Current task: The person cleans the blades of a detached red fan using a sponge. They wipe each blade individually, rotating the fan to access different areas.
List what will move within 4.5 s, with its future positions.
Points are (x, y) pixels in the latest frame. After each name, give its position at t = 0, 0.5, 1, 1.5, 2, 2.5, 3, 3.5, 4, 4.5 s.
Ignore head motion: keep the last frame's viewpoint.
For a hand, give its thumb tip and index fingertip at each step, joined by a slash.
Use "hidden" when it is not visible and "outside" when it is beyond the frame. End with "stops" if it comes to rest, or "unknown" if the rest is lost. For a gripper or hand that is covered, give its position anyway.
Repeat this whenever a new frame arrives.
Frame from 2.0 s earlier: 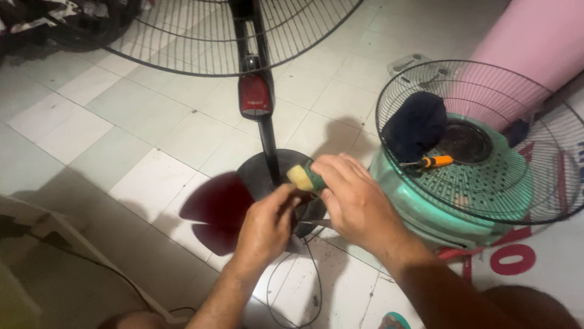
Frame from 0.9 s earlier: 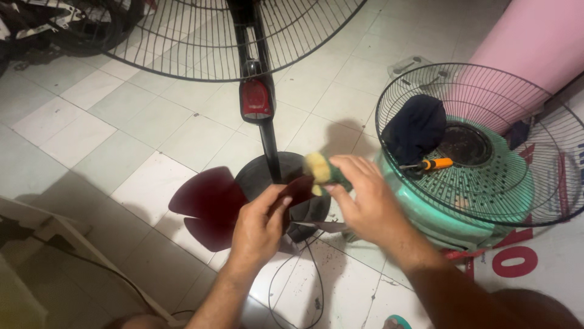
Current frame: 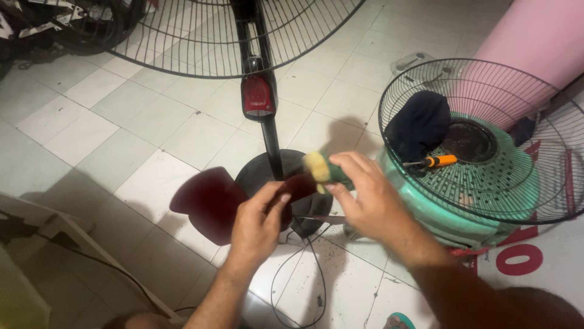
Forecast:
red five-blade fan propeller: (233, 210) (280, 215) (292, 219) (313, 220) (305, 211) (313, 217) (285, 219) (297, 220) (246, 210) (240, 214)
yellow and green sponge: (323, 171) (358, 168) (343, 169) (329, 175) (321, 181) (330, 172) (373, 175) (359, 171) (328, 179) (318, 175)
left hand: (288, 196)/(292, 186) (271, 189)/(277, 179) (286, 198)/(291, 186) (294, 195)/(300, 189) (288, 187)/(292, 180) (289, 191)/(293, 185) (264, 189)/(268, 184) (243, 174)/(235, 161) (307, 207)/(311, 202) (291, 210)/(297, 198)
right hand: (330, 183)/(329, 161) (358, 179)/(363, 165) (336, 178)/(334, 166) (326, 184)/(326, 173) (316, 190)/(312, 174) (330, 179)/(323, 162) (374, 187)/(368, 170) (363, 180)/(359, 164) (339, 189)/(332, 170) (334, 187)/(324, 161)

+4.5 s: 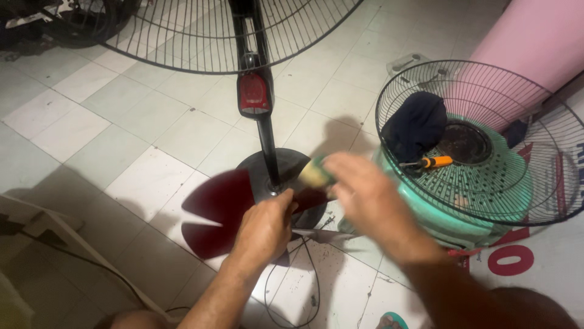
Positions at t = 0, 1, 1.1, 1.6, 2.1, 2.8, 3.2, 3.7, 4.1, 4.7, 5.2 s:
red five-blade fan propeller: (237, 212) (235, 205) (236, 206) (239, 207) (298, 226) (278, 204) (289, 212) (296, 216) (290, 218) (295, 229) (297, 229)
yellow and green sponge: (317, 174) (311, 185) (321, 177) (326, 171) (335, 175) (363, 162) (329, 172) (344, 169) (351, 167) (334, 182) (337, 183)
left hand: (289, 208)/(295, 196) (289, 210)/(300, 201) (288, 207)/(298, 196) (297, 198)/(302, 191) (302, 193)/(307, 182) (273, 183)/(281, 176) (280, 183)/(287, 178) (287, 181)/(292, 178) (288, 190)/(290, 185) stops
right hand: (333, 186)/(324, 159) (324, 200)/(318, 182) (328, 191)/(326, 169) (327, 183)/(327, 164) (332, 186)/(331, 172) (357, 176)/(362, 161) (322, 180)/(321, 163) (338, 183)/(337, 163) (350, 184)/(357, 165) (327, 185)/(327, 177) (329, 185)/(329, 180)

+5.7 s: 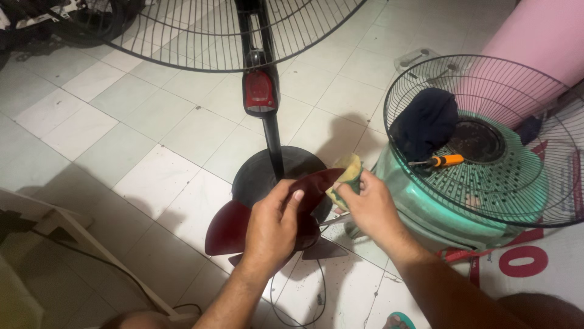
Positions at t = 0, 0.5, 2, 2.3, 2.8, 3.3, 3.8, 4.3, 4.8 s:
red five-blade fan propeller: (307, 230) (306, 228) (300, 219) (300, 212) (286, 207) (278, 202) (293, 209) (255, 200) (254, 204)
yellow and green sponge: (347, 181) (348, 180) (341, 175) (352, 166) (347, 177) (347, 184) (340, 186) (329, 186) (320, 177)
left hand: (301, 192)/(305, 187) (299, 190)/(304, 186) (292, 186)/(297, 183) (287, 182)/(294, 178) (271, 174)/(276, 169) (260, 170)/(266, 166) (249, 169)/(226, 163) (305, 205)/(308, 200) (293, 210)/(306, 197)
right hand: (338, 184)/(337, 182) (338, 183)/(337, 181) (333, 176)/(334, 167) (340, 173)/(343, 162) (344, 193)/(348, 166) (348, 205)/(343, 162) (363, 193)/(347, 181) (354, 193)/(337, 177) (320, 198)/(318, 172)

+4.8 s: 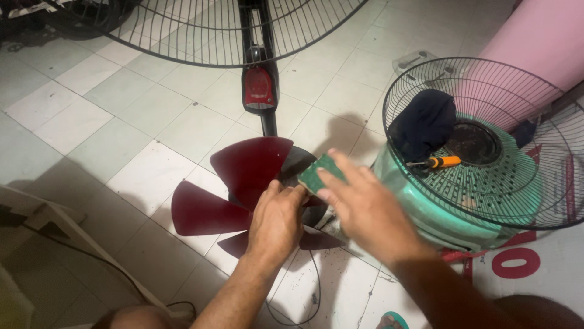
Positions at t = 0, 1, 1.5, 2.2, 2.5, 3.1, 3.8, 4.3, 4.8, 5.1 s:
red five-blade fan propeller: (253, 201) (242, 198) (243, 196) (296, 209) (302, 211) (304, 211) (293, 203) (299, 206) (283, 203) (290, 199)
yellow and green sponge: (320, 175) (324, 179) (332, 169) (331, 167) (327, 171) (317, 174) (374, 156) (342, 172) (342, 190) (366, 163)
left hand: (292, 208)/(305, 195) (287, 200)/(299, 192) (294, 199)/(296, 194) (299, 189)/(304, 182) (302, 187)/(305, 183) (304, 189)/(307, 187) (266, 170)/(269, 169) (283, 177)/(287, 176) (266, 169)/(270, 168) (284, 179)/(290, 171)
right hand: (319, 195)/(318, 170) (336, 192)/(332, 169) (335, 182)/(332, 164) (339, 182)/(338, 162) (339, 188)/(336, 169) (327, 193)/(328, 168) (362, 161)/(368, 147) (336, 181)/(334, 165) (343, 207)/(341, 182) (368, 153)/(356, 157)

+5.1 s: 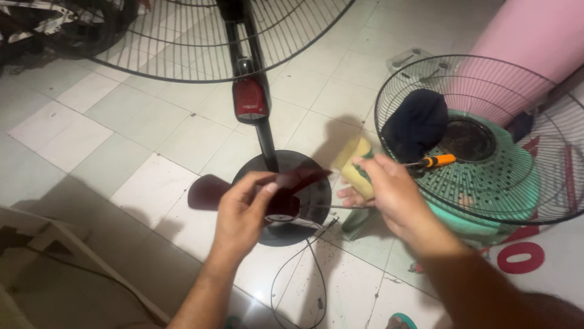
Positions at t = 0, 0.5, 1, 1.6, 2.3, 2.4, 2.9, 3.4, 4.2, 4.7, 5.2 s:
red five-blade fan propeller: (282, 207) (290, 203) (272, 198) (272, 180) (281, 183) (281, 182) (278, 182) (273, 181) (267, 179) (268, 181) (277, 181)
yellow and green sponge: (356, 166) (334, 187) (320, 203) (286, 219) (287, 225) (295, 214) (301, 218) (289, 220) (289, 226) (281, 239) (277, 235)
left hand: (275, 186)/(281, 179) (281, 205)/(287, 192) (245, 199)/(267, 208) (261, 200)/(281, 200) (263, 202)/(285, 208) (261, 204)/(285, 205) (259, 204)/(284, 203) (256, 201)/(279, 201) (251, 200)/(275, 198) (251, 201)/(275, 201) (258, 204)/(277, 210)
right hand: (356, 157)/(346, 161) (335, 191)/(330, 191) (318, 216)/(305, 196) (289, 247)/(285, 205) (289, 241)/(284, 219) (300, 230)/(295, 206) (303, 237)/(299, 209) (292, 237)/(287, 208) (296, 249)/(287, 217) (293, 260)/(278, 231) (287, 258)/(273, 234)

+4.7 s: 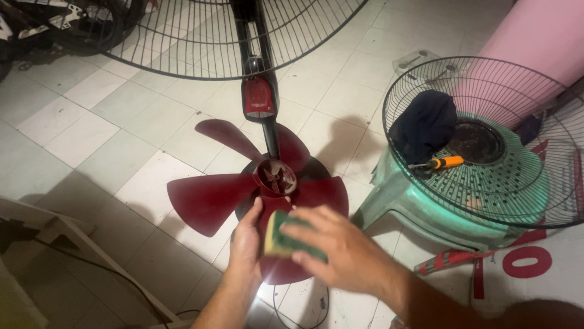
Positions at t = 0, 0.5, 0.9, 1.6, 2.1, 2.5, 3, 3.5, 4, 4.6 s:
red five-blade fan propeller: (276, 178) (284, 179) (281, 178) (287, 179) (278, 175) (271, 191) (270, 188) (265, 185) (260, 186) (270, 192)
yellow and green sponge: (288, 236) (284, 232) (288, 247) (342, 192) (321, 200) (298, 224) (291, 233) (302, 213) (298, 229) (326, 199)
left hand: (258, 198)/(282, 199) (264, 201)/(284, 208) (262, 200)/(283, 204) (262, 200)/(286, 197) (270, 200)/(276, 191) (264, 203)/(285, 204) (263, 202)/(284, 208) (257, 198)/(280, 197) (254, 201)/(277, 203) (257, 203)/(279, 211)
right hand: (300, 257)/(285, 228) (294, 255)/(280, 231) (299, 268)/(284, 238) (338, 207)/(336, 170) (314, 209)/(316, 177) (295, 239)/(295, 201) (297, 254)/(288, 232) (308, 234)/(301, 207) (306, 252)/(296, 226) (332, 217)/(330, 193)

